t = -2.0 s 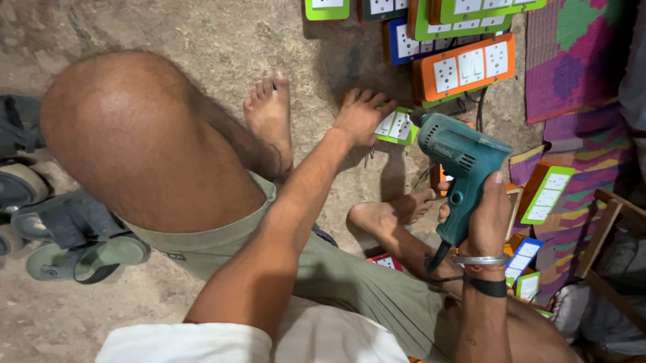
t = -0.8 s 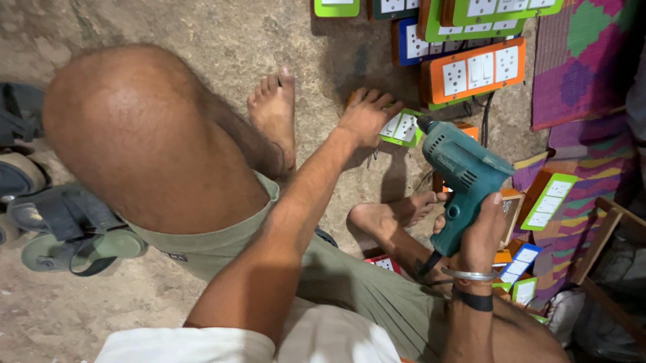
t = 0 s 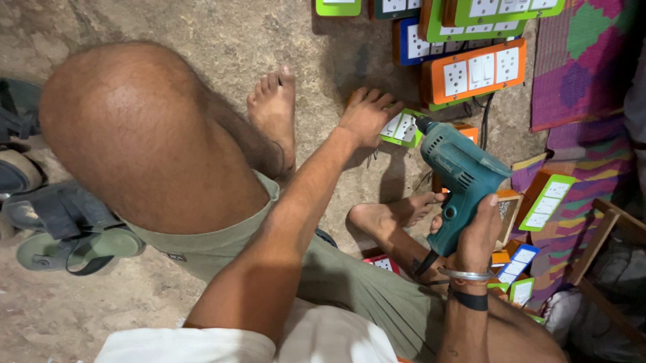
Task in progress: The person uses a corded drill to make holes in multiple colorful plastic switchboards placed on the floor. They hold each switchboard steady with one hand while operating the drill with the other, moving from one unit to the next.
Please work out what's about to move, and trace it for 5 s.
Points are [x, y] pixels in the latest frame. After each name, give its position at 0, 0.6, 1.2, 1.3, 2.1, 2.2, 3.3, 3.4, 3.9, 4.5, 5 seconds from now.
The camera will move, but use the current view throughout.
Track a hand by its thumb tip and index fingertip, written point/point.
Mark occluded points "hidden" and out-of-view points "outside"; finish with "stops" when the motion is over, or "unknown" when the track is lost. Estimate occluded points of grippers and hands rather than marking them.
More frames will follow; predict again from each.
teal corded drill: [465, 171] [466, 153] [490, 195] [469, 192] [452, 158] [452, 157] [436, 193] [437, 194] [439, 191] [425, 184] [527, 231]
green and orange switchboard: [390, 124] [393, 124] [402, 131] [403, 143] [403, 136] [401, 135] [409, 130] [409, 130] [407, 129] [410, 127] [394, 131]
left hand: [378, 139]/[400, 103] [382, 137]/[404, 108] [373, 149]/[384, 104] [368, 137]/[387, 105] [371, 144]/[389, 105] [371, 145]/[389, 105] [381, 144]/[391, 100] [381, 142]/[393, 99] [380, 143]/[392, 100] [377, 143]/[391, 103] [352, 130]/[361, 107]
right hand: [498, 193]/[462, 184] [487, 165]/[477, 155] [530, 210]/[482, 206] [507, 207]/[467, 205] [490, 168]/[447, 166] [491, 167]/[446, 166] [469, 211]/[439, 207] [468, 211]/[435, 203] [475, 209]/[439, 203] [440, 198]/[441, 181] [572, 266]/[513, 233]

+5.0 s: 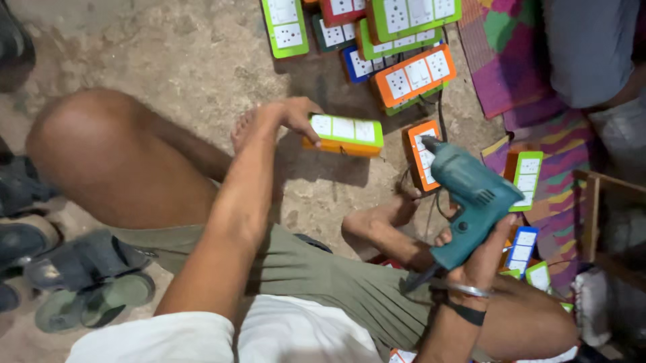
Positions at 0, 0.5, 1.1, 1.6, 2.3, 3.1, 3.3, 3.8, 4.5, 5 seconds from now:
teal corded drill: [476, 196] [475, 198] [478, 185] [442, 174] [414, 173] [412, 171] [410, 170] [404, 168] [412, 150] [412, 149]
green and orange switchboard: [343, 133] [226, 20] [230, 68] stops
green and orange switchboard: [285, 22] [285, 22] [303, 7] [353, 133] [364, 130] [363, 129] [364, 129] [362, 132] [355, 137] [356, 138]
left hand: [317, 143]/[323, 124] [247, 54]/[220, 48] [322, 37]/outside [333, 156]/[359, 117] [353, 151]/[371, 120] [354, 151]/[371, 119] [355, 150]/[372, 120] [352, 150]/[371, 117] [349, 158]/[369, 124] [349, 159]/[370, 125]
right hand: [518, 218]/[468, 201] [503, 215]/[473, 203] [497, 203]/[481, 194] [468, 191]/[450, 177] [439, 185]/[423, 175] [435, 182]/[418, 173] [434, 181]/[416, 173] [423, 169]/[412, 169] [440, 159]/[420, 157] [439, 155]/[423, 153]

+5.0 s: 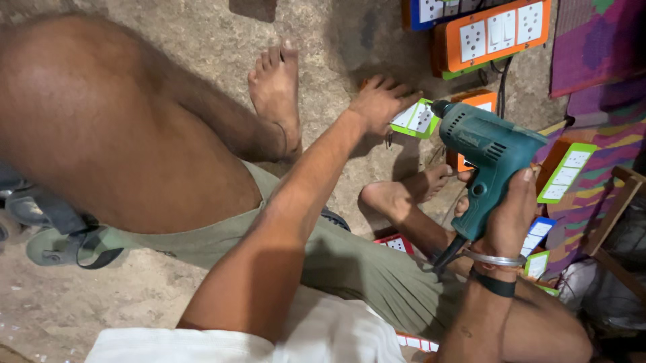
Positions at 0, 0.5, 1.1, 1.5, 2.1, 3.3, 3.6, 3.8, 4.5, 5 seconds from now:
teal corded drill: [491, 149] [481, 140] [476, 140] [480, 138] [480, 124] [455, 172] [456, 170] [454, 170] [525, 200] [505, 200]
green and orange switchboard: [406, 113] [404, 121] [419, 123] [419, 120] [424, 116] [426, 111] [426, 111] [426, 111] [331, 28] outside
left hand: [386, 132]/[419, 95] [383, 136]/[416, 96] [389, 114]/[409, 86] [393, 109]/[411, 86] [394, 114]/[411, 89] [400, 110]/[420, 74] [401, 112]/[420, 74] [401, 113]/[419, 75] [331, 51]/[338, 20] outside
right hand: [530, 167]/[501, 155] [512, 149]/[501, 137] [515, 156]/[492, 139] [518, 154]/[493, 136] [508, 139]/[506, 121] [486, 195]/[477, 166] [484, 197]/[480, 170] [480, 193]/[486, 169] [577, 238]/[513, 203] [497, 222]/[525, 201]

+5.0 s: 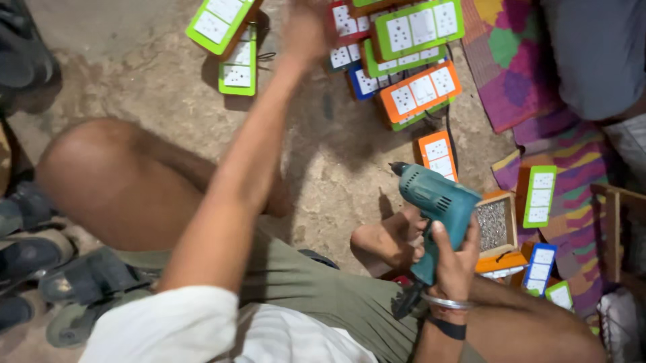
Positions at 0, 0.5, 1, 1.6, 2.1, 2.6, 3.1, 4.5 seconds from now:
teal corded drill: [440, 204] [467, 204] [426, 192] [414, 200] [412, 200] [402, 187] [414, 166] [398, 162]
green and orange switchboard: [420, 27] [389, 95] [364, 149] [366, 150] [365, 150] [365, 150] [359, 155] [369, 161]
right hand: [435, 223]/[460, 203] [467, 223]/[488, 208] [443, 211]/[453, 193] [432, 217]/[440, 198] [430, 217]/[437, 199] [425, 191]/[435, 174] [436, 175]/[434, 158] [425, 170]/[421, 155]

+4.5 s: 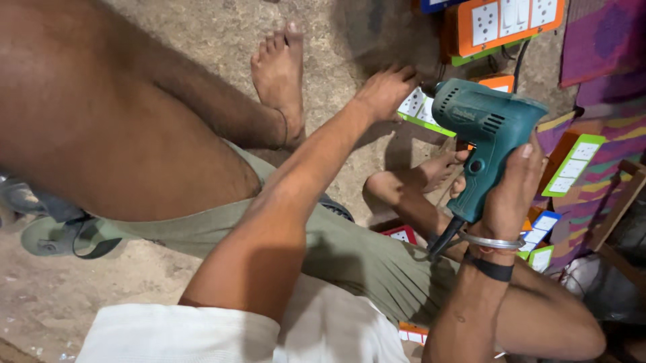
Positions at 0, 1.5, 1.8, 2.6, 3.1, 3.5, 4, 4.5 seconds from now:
teal corded drill: [489, 125] [468, 161] [466, 161] [509, 199] [503, 188] [480, 172] [481, 176] [516, 190]
green and orange switchboard: [428, 111] [438, 101] [435, 101] [389, 126] outside outside stops
orange switchboard: [512, 17] [512, 17] [512, 17] [512, 17] [512, 17] [512, 17] [529, 34] [406, 98]
left hand: [398, 120]/[422, 80] [409, 113]/[430, 72] [409, 113]/[429, 74] [382, 85]/[405, 56] outside unknown
right hand: [531, 145]/[521, 122] [493, 188]/[499, 162] [496, 186]/[499, 161] [543, 226]/[515, 199] [497, 213]/[515, 193] [464, 193]/[504, 172] [466, 197]/[465, 182] [489, 220]/[515, 191]

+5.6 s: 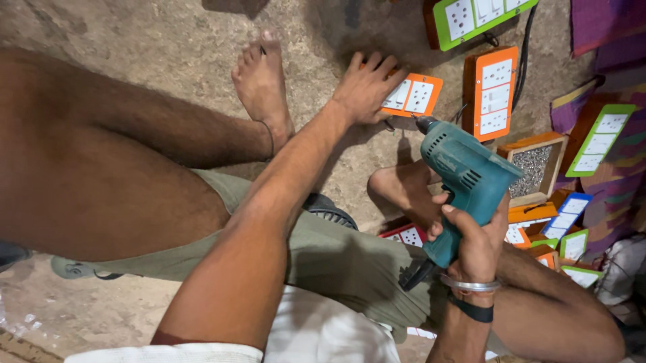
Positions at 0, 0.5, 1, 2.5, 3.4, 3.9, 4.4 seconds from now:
teal corded drill: [470, 171] [476, 157] [487, 132] [485, 118] [467, 123] stops
orange switchboard: [401, 93] [400, 85] [394, 90] [397, 89] [417, 92] stops
right hand: [444, 207]/[471, 178] [455, 186]/[476, 157] [470, 168]/[489, 133] [461, 161]/[494, 118] [451, 164]/[470, 130] [453, 163]/[471, 131] [455, 164]/[475, 131]

